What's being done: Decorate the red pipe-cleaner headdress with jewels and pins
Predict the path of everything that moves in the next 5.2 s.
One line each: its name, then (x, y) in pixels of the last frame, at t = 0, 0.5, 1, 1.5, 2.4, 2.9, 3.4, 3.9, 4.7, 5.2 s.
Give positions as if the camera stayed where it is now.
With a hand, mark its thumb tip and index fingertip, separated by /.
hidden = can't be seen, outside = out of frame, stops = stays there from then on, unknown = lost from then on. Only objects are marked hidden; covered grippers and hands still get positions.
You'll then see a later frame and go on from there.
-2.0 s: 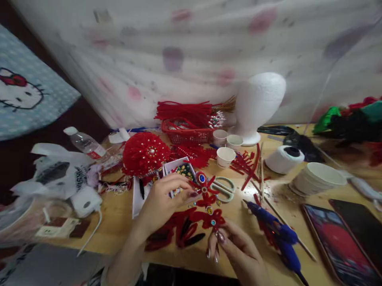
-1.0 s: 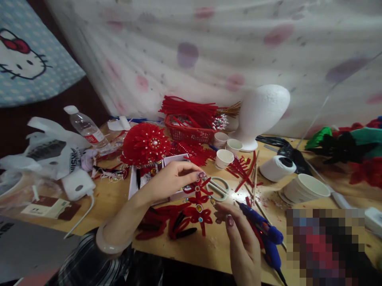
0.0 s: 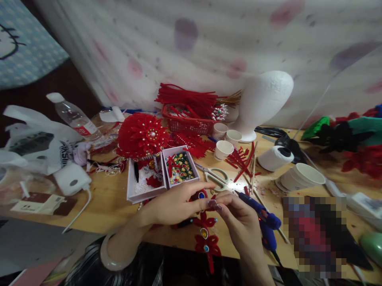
red pipe-cleaner ornament with jewels: (204, 222) (202, 215) (200, 218) (174, 194) (178, 178) (162, 166) (190, 203) (194, 203) (199, 187) (199, 185)
left hand: (218, 202)/(219, 185) (212, 192)/(213, 176) (209, 195)/(211, 178) (179, 170)/(184, 161) (173, 154)/(177, 145) (155, 147)/(156, 140) (199, 180)/(204, 167) (203, 182)/(208, 170) (189, 176)/(184, 161) (181, 179)/(172, 166)
right hand: (215, 202)/(215, 209) (215, 206)/(208, 203) (211, 205)/(208, 209) (271, 217)/(244, 214) (194, 202)/(193, 209) (224, 194)/(222, 201) (203, 192)/(200, 192) (218, 190)/(205, 194) (202, 208)/(198, 216) (204, 206)/(201, 211)

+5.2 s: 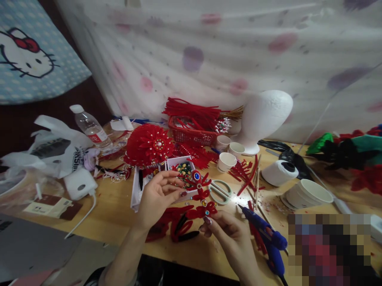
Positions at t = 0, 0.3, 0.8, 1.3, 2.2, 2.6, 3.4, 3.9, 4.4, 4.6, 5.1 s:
red pipe-cleaner ornament with jewels: (202, 196) (208, 193) (205, 199) (203, 214) (209, 216) (208, 218) (196, 212) (197, 209) (203, 210) (205, 210) (204, 213)
left hand: (185, 189)/(177, 175) (160, 177)/(156, 175) (191, 189)/(195, 185) (191, 206)/(194, 204) (202, 203)/(198, 204) (203, 199)/(200, 197) (200, 197)/(195, 200) (197, 194)/(195, 196) (200, 198)/(201, 197) (201, 210)/(198, 205) (197, 212)/(198, 214)
right hand: (207, 218)/(203, 224) (208, 214)/(206, 221) (202, 226)/(199, 222) (206, 216)/(204, 209) (207, 211)/(206, 207) (207, 212)/(204, 211) (210, 210)/(208, 212) (211, 212)/(206, 210) (208, 215)/(206, 216) (210, 214)/(207, 216) (210, 217)/(209, 222)

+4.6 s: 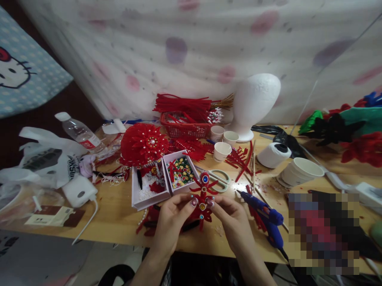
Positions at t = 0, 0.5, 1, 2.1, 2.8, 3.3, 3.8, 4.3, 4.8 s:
red pipe-cleaner ornament with jewels: (203, 199) (203, 202) (198, 214) (197, 202) (198, 202) (198, 201) (203, 196) (208, 190) (206, 194)
left hand: (198, 199)/(197, 195) (196, 201)/(197, 204) (192, 212)/(189, 218) (192, 205)/(192, 206) (193, 206)/(193, 208) (199, 190)/(197, 179) (205, 184)/(203, 178) (191, 182)/(187, 175) (203, 185)/(198, 170)
right hand: (208, 201)/(206, 204) (208, 205)/(208, 210) (199, 219)/(200, 214) (200, 207)/(198, 209) (201, 208)/(198, 210) (204, 202)/(201, 200) (208, 200)/(206, 196) (212, 197)/(211, 192) (214, 199)/(213, 193)

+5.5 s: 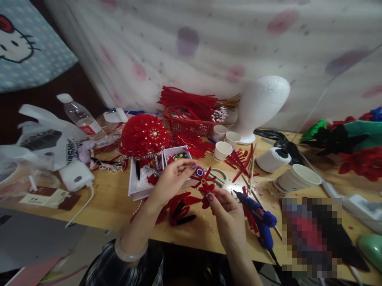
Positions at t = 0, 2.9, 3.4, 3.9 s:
red pipe-cleaner ornament with jewels: (205, 187) (141, 110) (137, 88) (206, 197)
left hand: (198, 167)/(197, 164) (134, 89)/(136, 93) (127, 67)/(129, 62) (207, 177)/(207, 170)

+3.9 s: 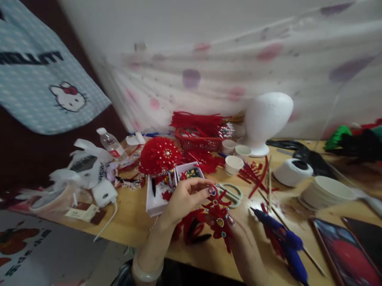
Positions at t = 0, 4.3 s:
red pipe-cleaner ornament with jewels: (217, 213) (200, 179)
left hand: (215, 192)/(215, 186) (193, 155)/(189, 148)
right hand: (224, 215)/(211, 210) (230, 212)/(223, 195)

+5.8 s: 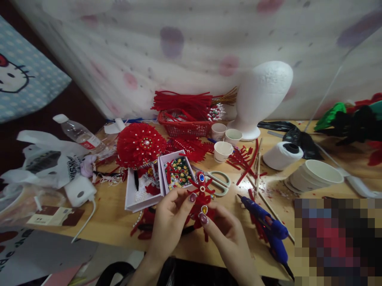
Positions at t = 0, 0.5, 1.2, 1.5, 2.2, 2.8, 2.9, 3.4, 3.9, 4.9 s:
red pipe-cleaner ornament with jewels: (203, 200) (213, 229) stops
blue hot glue gun: hidden (266, 221) (255, 231) (244, 231) (243, 232) (248, 232) (245, 232) (244, 233) (242, 233) (242, 238)
left hand: (196, 195)/(196, 198) (206, 219)/(213, 217) (218, 251)/(215, 229) (217, 250)/(215, 228) (216, 248)/(216, 230) stops
right hand: (200, 212)/(196, 206) (268, 246)/(283, 234) (253, 238)/(259, 239) (240, 237)/(251, 239) (238, 237)/(250, 238) (242, 238)/(253, 239) (239, 239)/(252, 238) (237, 238)/(249, 239) (237, 238)/(249, 243) (238, 242)/(246, 240)

